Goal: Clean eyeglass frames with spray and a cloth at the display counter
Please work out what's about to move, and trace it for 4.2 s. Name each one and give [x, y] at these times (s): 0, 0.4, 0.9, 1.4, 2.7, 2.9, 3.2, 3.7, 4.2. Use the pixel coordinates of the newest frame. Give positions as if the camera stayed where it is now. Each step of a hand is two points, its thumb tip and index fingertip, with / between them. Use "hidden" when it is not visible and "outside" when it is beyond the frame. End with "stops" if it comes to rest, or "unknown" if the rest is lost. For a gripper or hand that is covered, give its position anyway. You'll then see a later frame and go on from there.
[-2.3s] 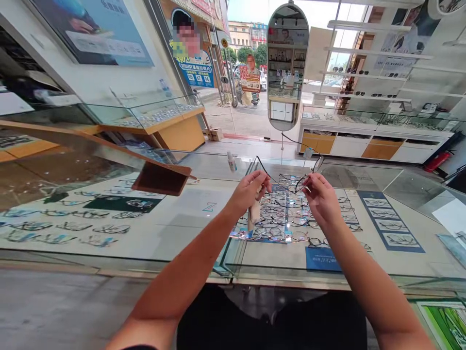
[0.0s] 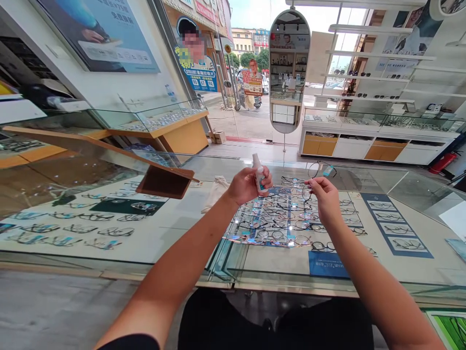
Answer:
thin black-rimmed eyeglasses: [314, 177] [308, 178] [294, 186] [301, 182] [310, 183] stops
small white spray bottle: [259, 175] [249, 176] [271, 188] [270, 188] [204, 171] [199, 169] [198, 167] [199, 170] [201, 173]
left hand: [262, 164]/[261, 175] [229, 146]/[248, 182] [279, 178]/[269, 195] [271, 173]/[271, 194] unknown
right hand: [307, 178]/[309, 183] [303, 182]/[304, 186] [289, 192]/[293, 198] [300, 184]/[302, 190] [313, 178]/[313, 182] stops

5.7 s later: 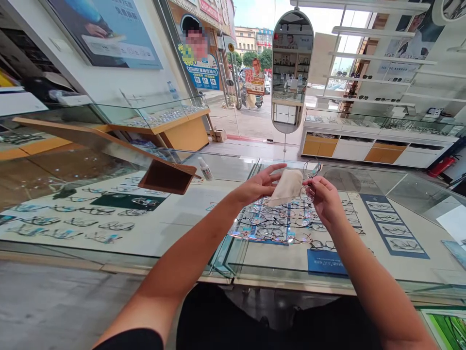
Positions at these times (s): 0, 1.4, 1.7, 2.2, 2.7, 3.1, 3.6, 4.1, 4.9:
thin black-rimmed eyeglasses: [309, 179] [304, 178] [302, 177] [302, 179] [301, 182] [295, 184] [300, 185] [296, 184] [299, 181]
beige cleaning cloth: [286, 187] [300, 201] [299, 199] [296, 200] [298, 200] [280, 207] [287, 200] [281, 205] [295, 204]
left hand: [282, 190]/[288, 165] [309, 201]/[307, 194] [308, 200]/[306, 189] [306, 193]/[302, 196] [298, 185]/[299, 198] [294, 179]/[283, 193] [287, 172]/[281, 188] [293, 181]/[281, 193] [299, 188]/[293, 204]
right hand: [311, 179]/[310, 184] [305, 182]/[302, 186] [304, 182]/[301, 187] [300, 185]/[299, 189] [303, 183]/[302, 188] [295, 187]/[296, 193] [302, 182]/[301, 189] [297, 188]/[296, 194] [303, 185]/[300, 188]

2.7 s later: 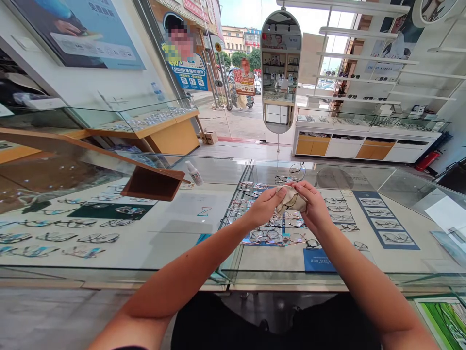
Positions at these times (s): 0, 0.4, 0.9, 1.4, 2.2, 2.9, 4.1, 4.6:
thin black-rimmed eyeglasses: [293, 182] [287, 184] [292, 185] [288, 185] [291, 181] [294, 179] [295, 178] [286, 188]
beige cleaning cloth: [291, 200] [273, 209] [280, 201] [274, 206] [288, 205] [287, 199] [285, 194] [283, 193]
left hand: [290, 186]/[292, 198] [286, 180]/[276, 194] [279, 173]/[274, 189] [285, 182]/[273, 194] [292, 188]/[286, 205] [298, 194]/[296, 191] [277, 174]/[281, 187] [284, 182]/[285, 184]
right hand: [295, 184]/[295, 189] [287, 188]/[289, 194] [294, 182]/[294, 189] [289, 189]/[288, 195] [295, 186]/[293, 189] [293, 184]/[290, 188] [301, 182]/[301, 188] [286, 192]/[288, 197]

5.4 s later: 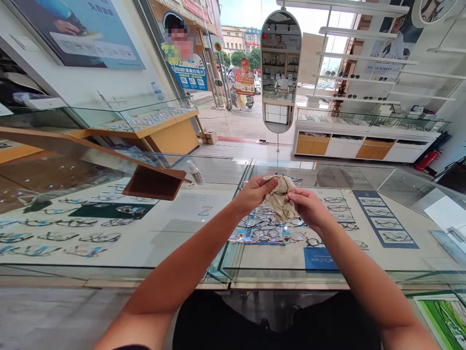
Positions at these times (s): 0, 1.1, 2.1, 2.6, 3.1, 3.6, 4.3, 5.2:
thin black-rimmed eyeglasses: [282, 189] [296, 180] [310, 177] [332, 161] [312, 151] [303, 161] [284, 113] [290, 114]
beige cleaning cloth: [281, 197] [275, 173] [296, 197] [252, 202] [248, 153] [261, 160] [226, 137] [228, 139]
left hand: [283, 180]/[282, 189] [264, 161]/[272, 153] [293, 193]/[302, 192] [276, 165]/[260, 178] [297, 166]/[279, 114] [298, 172]/[294, 140] [274, 139]/[247, 94] [275, 133]/[247, 91]
right hand: [286, 195]/[284, 200] [295, 182]/[295, 187] [304, 181]/[301, 187] [335, 153]/[334, 163] [314, 141]/[319, 159] [306, 153]/[314, 170] [311, 140]/[324, 104] [315, 135]/[325, 112]

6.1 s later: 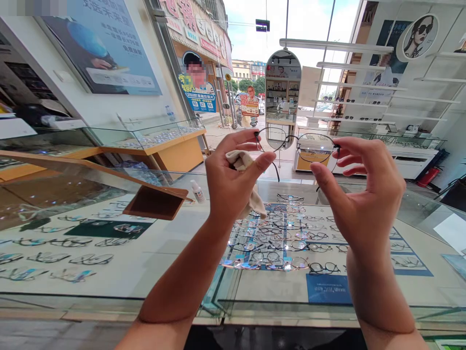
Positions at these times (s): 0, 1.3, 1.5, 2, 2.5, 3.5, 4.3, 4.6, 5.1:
thin black-rimmed eyeglasses: [296, 143] [294, 143] [295, 143] [290, 143] [284, 142] [288, 143] [287, 149] stops
beige cleaning cloth: [244, 170] [244, 169] [245, 169] [244, 165] [237, 168] [244, 170] [239, 173] [242, 176] [252, 182]
left hand: [276, 154]/[260, 133] [279, 156]/[259, 134] [279, 158]/[260, 133] [280, 154]/[256, 132] [270, 155]/[239, 130] [282, 157]/[248, 132] [284, 161]/[245, 135] [284, 157]/[243, 140] [276, 151]/[247, 138]
right hand: [316, 161]/[324, 140] [316, 161]/[323, 140] [315, 161]/[323, 139] [315, 162]/[320, 140] [332, 148]/[322, 140] [332, 144]/[319, 135] [326, 148]/[324, 141] [323, 147]/[321, 144] [329, 147]/[320, 141]

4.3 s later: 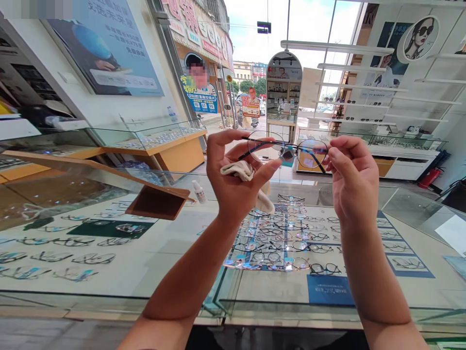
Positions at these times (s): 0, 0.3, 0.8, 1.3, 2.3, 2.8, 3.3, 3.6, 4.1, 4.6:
thin black-rimmed eyeglasses: [288, 150] [286, 151] [288, 149] [300, 161] [297, 158] [273, 181] [259, 186] hidden hidden hidden
beige cleaning cloth: [242, 174] [244, 177] [254, 183] [259, 225] [253, 224] [189, 223] [203, 230] [205, 232] [209, 227] hidden
left hand: [286, 162]/[247, 137] [286, 159]/[246, 141] [278, 152]/[249, 139] [287, 152]/[287, 159] [291, 167]/[285, 176] [201, 221]/[201, 225] [206, 231]/[205, 233] [207, 230]/[205, 232] [210, 225]/[207, 230] [212, 195]/[203, 181]
right hand: [328, 149]/[325, 142] [324, 149]/[323, 145] [330, 148]/[322, 142] [295, 174]/[289, 144] [303, 164]/[297, 165] [274, 180]/[275, 183] [260, 189]/[263, 187] [257, 196]/[261, 191] [313, 193]/[312, 194] [338, 206]/[338, 203]

